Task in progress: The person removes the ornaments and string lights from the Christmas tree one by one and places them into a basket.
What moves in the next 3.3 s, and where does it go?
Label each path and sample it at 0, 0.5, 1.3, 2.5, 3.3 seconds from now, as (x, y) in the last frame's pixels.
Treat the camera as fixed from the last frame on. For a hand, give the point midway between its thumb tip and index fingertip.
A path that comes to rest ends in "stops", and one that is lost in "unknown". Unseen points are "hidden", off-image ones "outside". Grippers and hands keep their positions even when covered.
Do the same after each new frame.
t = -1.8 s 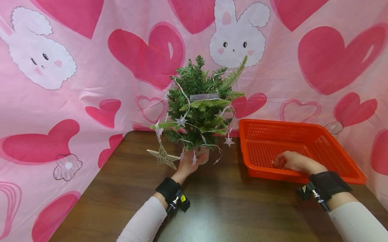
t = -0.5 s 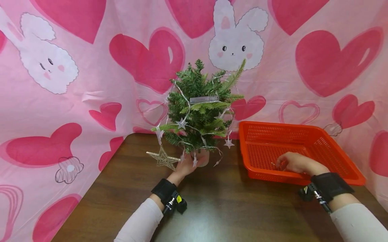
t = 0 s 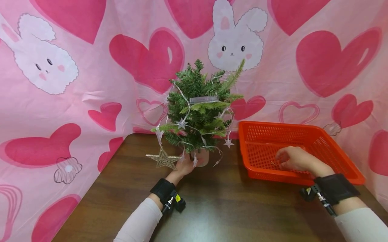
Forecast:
left hand: (188, 148) (199, 152) (200, 155) (197, 159) unknown
right hand: (279, 165) (274, 162) (262, 163) (218, 169) (183, 165)

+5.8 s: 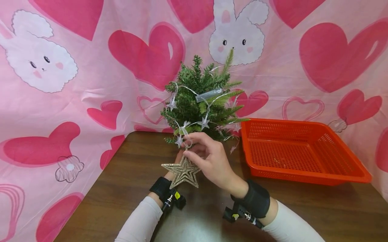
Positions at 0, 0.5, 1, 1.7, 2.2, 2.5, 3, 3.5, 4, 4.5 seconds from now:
gold glitter star ornament: (184, 171) (185, 168) (189, 167) (203, 166) (211, 165) (216, 164) (226, 165) (239, 162) (248, 158) (258, 151)
right hand: (184, 147) (184, 143) (188, 145) (203, 144) (211, 143) (215, 144) (227, 145) (241, 141) (251, 138) (263, 131)

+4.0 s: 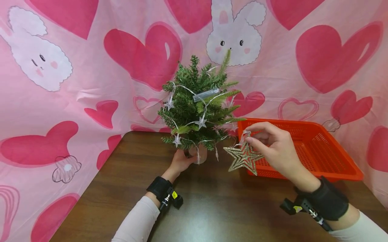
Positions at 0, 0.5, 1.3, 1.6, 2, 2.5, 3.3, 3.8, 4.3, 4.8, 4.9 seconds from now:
gold glitter star ornament: (244, 157) (254, 150) (267, 143) (270, 143) (275, 147) (281, 152) (289, 159) (288, 161) stops
right hand: (248, 137) (259, 130) (275, 125) (281, 125) (283, 130) (289, 136) (294, 146) (299, 154) (296, 155) (271, 141) (265, 140)

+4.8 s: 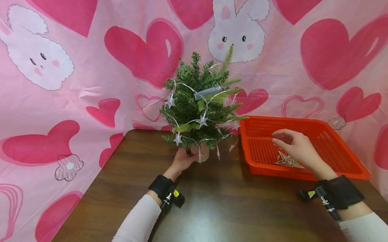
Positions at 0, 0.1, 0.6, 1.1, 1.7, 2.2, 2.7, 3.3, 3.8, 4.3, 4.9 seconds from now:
right hand: (274, 139) (268, 138) (240, 141) (233, 141) (233, 144) (237, 143) (242, 137) (244, 131) (243, 127) (241, 124) (238, 121)

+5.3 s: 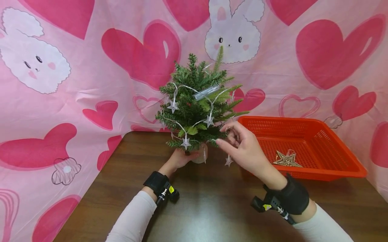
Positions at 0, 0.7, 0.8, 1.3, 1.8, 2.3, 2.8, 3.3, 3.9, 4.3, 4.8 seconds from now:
star string lights with battery box: (204, 122) (202, 123) (202, 123) (201, 124) (201, 126) (199, 128) stops
right hand: (221, 137) (218, 144) (218, 144) (218, 147) (225, 144) (224, 145) (223, 152) (212, 155) (206, 156) (206, 158) (213, 153)

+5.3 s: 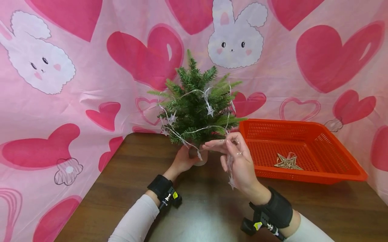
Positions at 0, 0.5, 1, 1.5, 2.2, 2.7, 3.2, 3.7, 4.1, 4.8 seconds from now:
right hand: (226, 142) (215, 138) (193, 151) (203, 169) (209, 152) (206, 147) (201, 145) (206, 138) (205, 140) (220, 135)

